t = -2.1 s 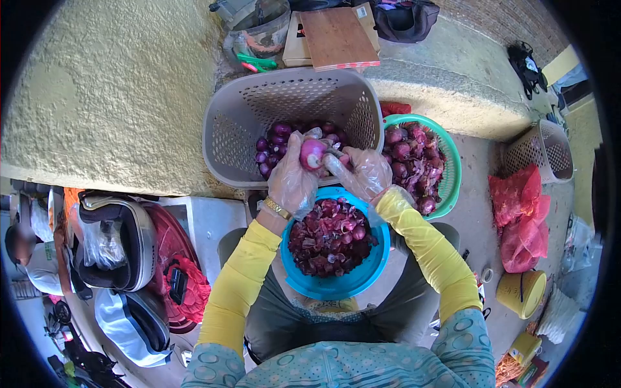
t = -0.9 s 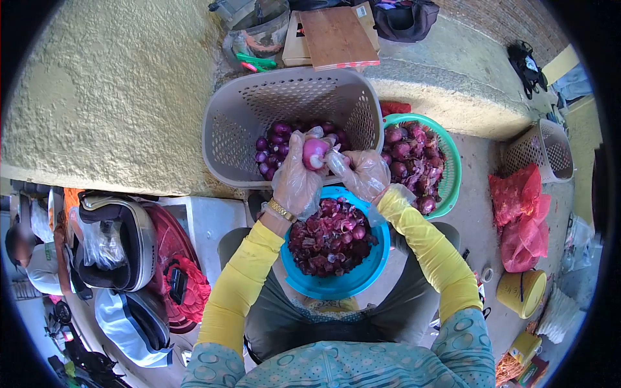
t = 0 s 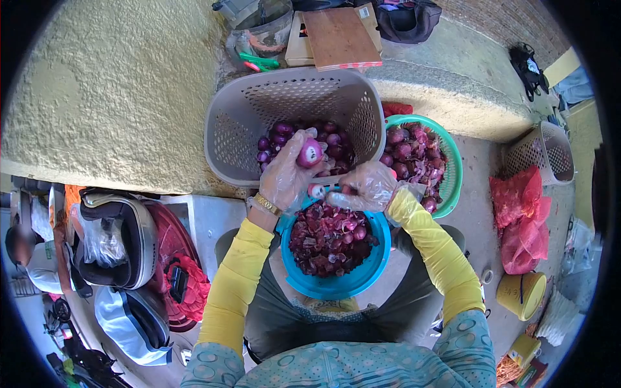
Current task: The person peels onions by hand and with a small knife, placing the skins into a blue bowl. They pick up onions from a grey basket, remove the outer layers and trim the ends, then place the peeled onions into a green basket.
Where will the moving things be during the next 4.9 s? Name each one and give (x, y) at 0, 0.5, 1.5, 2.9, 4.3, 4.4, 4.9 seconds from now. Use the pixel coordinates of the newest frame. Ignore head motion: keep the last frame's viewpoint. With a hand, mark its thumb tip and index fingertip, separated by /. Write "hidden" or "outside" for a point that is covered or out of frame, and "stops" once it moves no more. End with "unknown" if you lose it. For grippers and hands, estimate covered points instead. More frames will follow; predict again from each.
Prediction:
small red-handled knife: (346, 189) (352, 205) (348, 166) (346, 191) (353, 207) (353, 205) (349, 165)
left hand: (296, 133)/(312, 132) (285, 131)/(320, 140) (299, 133)/(327, 143) (295, 132)/(319, 138) (300, 134)/(315, 137) (300, 134)/(316, 136) (311, 139)/(323, 142)
right hand: (331, 199)/(349, 192) (333, 236)/(347, 218) (328, 173)/(346, 170) (324, 215)/(345, 195) (335, 242)/(354, 221) (333, 243)/(349, 219) (328, 180)/(353, 168)

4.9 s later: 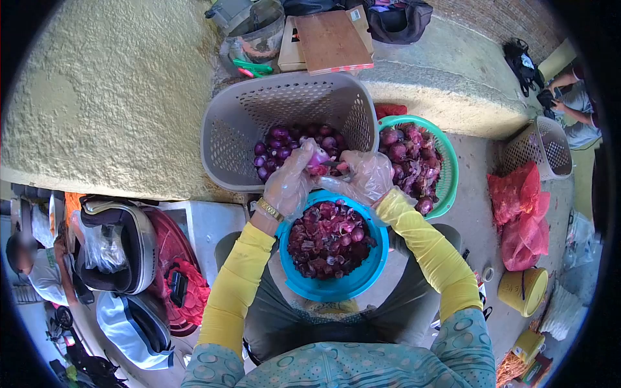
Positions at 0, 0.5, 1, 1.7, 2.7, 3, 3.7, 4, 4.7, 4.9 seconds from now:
peeled purple onion: (314, 158) (317, 164) (305, 161) (308, 163) (297, 162) (301, 164) (313, 182) (319, 184) (318, 182) (317, 177)
small red-handled knife: (343, 167) (341, 176) (347, 207) (342, 170) (342, 203) (345, 194) (345, 174) (344, 174) (341, 172) (340, 170)
left hand: (304, 143)/(316, 145) (305, 147)/(318, 146) (287, 137)/(307, 143) (295, 139)/(318, 147) (280, 136)/(307, 151) (287, 137)/(306, 151) (310, 150)/(324, 166) (316, 154)/(332, 172) (315, 158)/(321, 167) (316, 170)/(318, 163)
right hand: (323, 183)/(347, 170) (323, 182)/(341, 179) (324, 233)/(343, 219) (325, 192)/(339, 183) (329, 219)/(342, 207) (330, 202)/(342, 203) (330, 205)/(346, 175) (330, 204)/(351, 179) (324, 202)/(346, 179) (322, 198)/(345, 176)

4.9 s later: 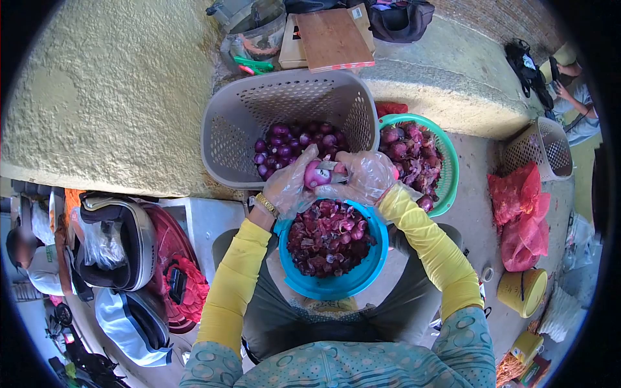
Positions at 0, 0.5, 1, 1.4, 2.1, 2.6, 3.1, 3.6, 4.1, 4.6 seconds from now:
peeled purple onion: (317, 175) (317, 166) (318, 159) (301, 152) (299, 151) (298, 150) (294, 153) (295, 154) (302, 158) (300, 167)
small red-handled knife: (341, 168) (339, 167) (340, 159) (334, 158) (329, 160) (327, 162) (326, 164) (326, 165) (330, 167) (325, 173)
left hand: (316, 167)/(318, 160) (304, 143)/(326, 152) (293, 134)/(330, 141) (274, 130)/(311, 138) (270, 132)/(307, 133) (266, 137)/(298, 133) (261, 142)/(293, 135) (262, 138)/(297, 134) (278, 130)/(309, 143) (291, 136)/(309, 155)
right hand: (322, 195)/(345, 174) (318, 185)/(325, 156) (326, 168)/(332, 144) (333, 159)/(321, 134) (323, 168)/(314, 139) (320, 171)/(313, 140) (317, 172)/(307, 139) (320, 174)/(308, 141) (326, 173)/(312, 145) (326, 179)/(307, 154)

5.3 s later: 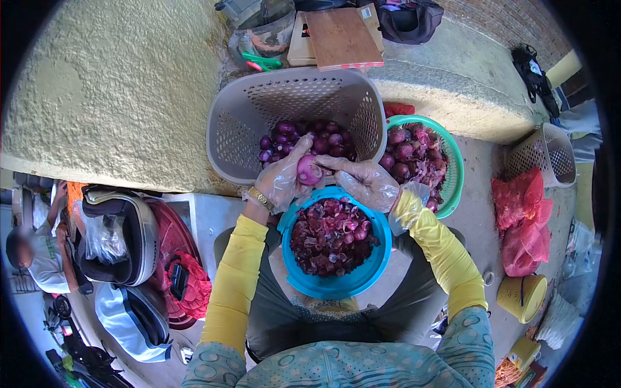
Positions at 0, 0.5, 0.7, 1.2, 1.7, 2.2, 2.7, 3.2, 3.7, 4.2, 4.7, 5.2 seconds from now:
peeled purple onion: (309, 170) (307, 168) (300, 158) (302, 157) (315, 162) (321, 166) (321, 167) (323, 167) (319, 159) (309, 151) (307, 147) (308, 146)
small red-handled knife: (336, 173) (339, 180) (350, 208) (349, 207) (348, 162) (347, 164) (347, 166) (347, 167) (343, 168) (338, 163) (333, 159) (333, 158)
left hand: (304, 138)/(320, 152) (304, 139)/(318, 164) (289, 131)/(311, 152) (291, 131)/(311, 140) (308, 134)/(331, 154) (311, 136)/(335, 157) (315, 140)/(332, 161) (316, 140)/(332, 158) (313, 136)/(327, 150) (291, 127)/(319, 140) (286, 126)/(314, 129) (287, 127)/(315, 128)
right hand: (337, 177)/(318, 161) (347, 178)/(326, 167) (341, 220)/(335, 207) (339, 224)/(345, 221) (329, 180)/(351, 169) (327, 179)/(347, 167) (328, 179)/(346, 168) (328, 170)/(343, 176) (327, 170)/(326, 183) (339, 166)/(331, 158) (335, 163)/(324, 139) (334, 163)/(325, 138)

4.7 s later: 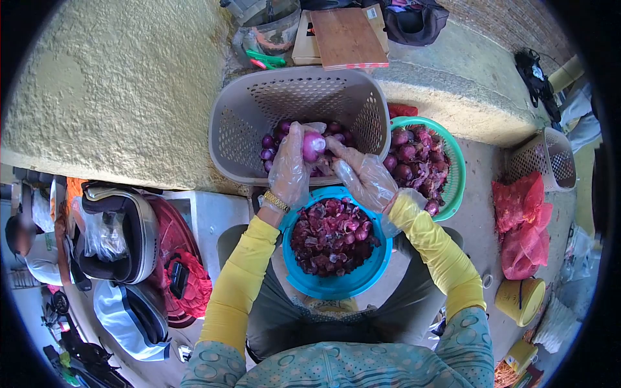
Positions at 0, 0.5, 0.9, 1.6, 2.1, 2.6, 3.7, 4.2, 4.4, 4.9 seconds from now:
small red-handled knife: (338, 159) (338, 158) (338, 158) (338, 158) (338, 159) (336, 166) (352, 221) (351, 210) (353, 204) (353, 203)
left hand: (291, 125)/(319, 129) (292, 126)/(320, 127) (292, 127)/(318, 129) (293, 132)/(316, 133) (287, 133)/(315, 137) (290, 124)/(330, 143) (282, 127)/(315, 138) (282, 133)/(306, 140) (277, 129)/(299, 133) (336, 167)/(336, 163)
right hand: (340, 164)/(330, 139) (339, 163)/(330, 138) (340, 162)/(330, 139) (340, 163)/(328, 140) (340, 165)/(327, 143) (341, 173)/(325, 145) (346, 225)/(341, 220) (346, 223)/(356, 221) (346, 206)/(357, 206) (350, 208)/(352, 207)

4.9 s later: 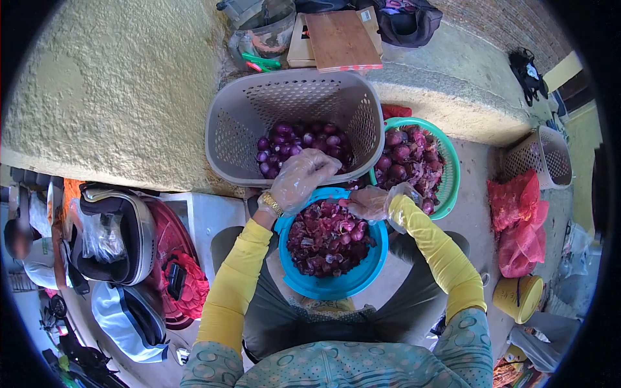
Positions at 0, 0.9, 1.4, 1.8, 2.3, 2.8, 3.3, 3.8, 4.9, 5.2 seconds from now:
small red-handled knife: (348, 203) (435, 148) (406, 143) (414, 140) (422, 136) (444, 166) (435, 198) (446, 179) (380, 183) (377, 202)
unpeeled red onion with a sprout: (426, 207) (426, 207) (426, 207) (426, 207) (426, 207) (426, 207) (426, 206) (426, 180) (330, 176) (314, 201)
left hand: (331, 167)/(330, 163) (330, 159)/(328, 158) (330, 160)/(326, 154) (327, 160)/(324, 155) (329, 163)/(326, 157) (329, 164)/(325, 159) (329, 164)/(324, 160) (332, 161)/(328, 154) (339, 193)/(338, 157) (334, 218)/(319, 175)
right hand: (346, 208)/(347, 207) (422, 156)/(426, 148) (391, 158)/(408, 135) (398, 152)/(416, 136) (405, 147)/(418, 134) (431, 169)/(435, 171) (418, 204)/(432, 205) (434, 173)/(431, 174) (369, 188)/(370, 172) (367, 214)/(361, 203)

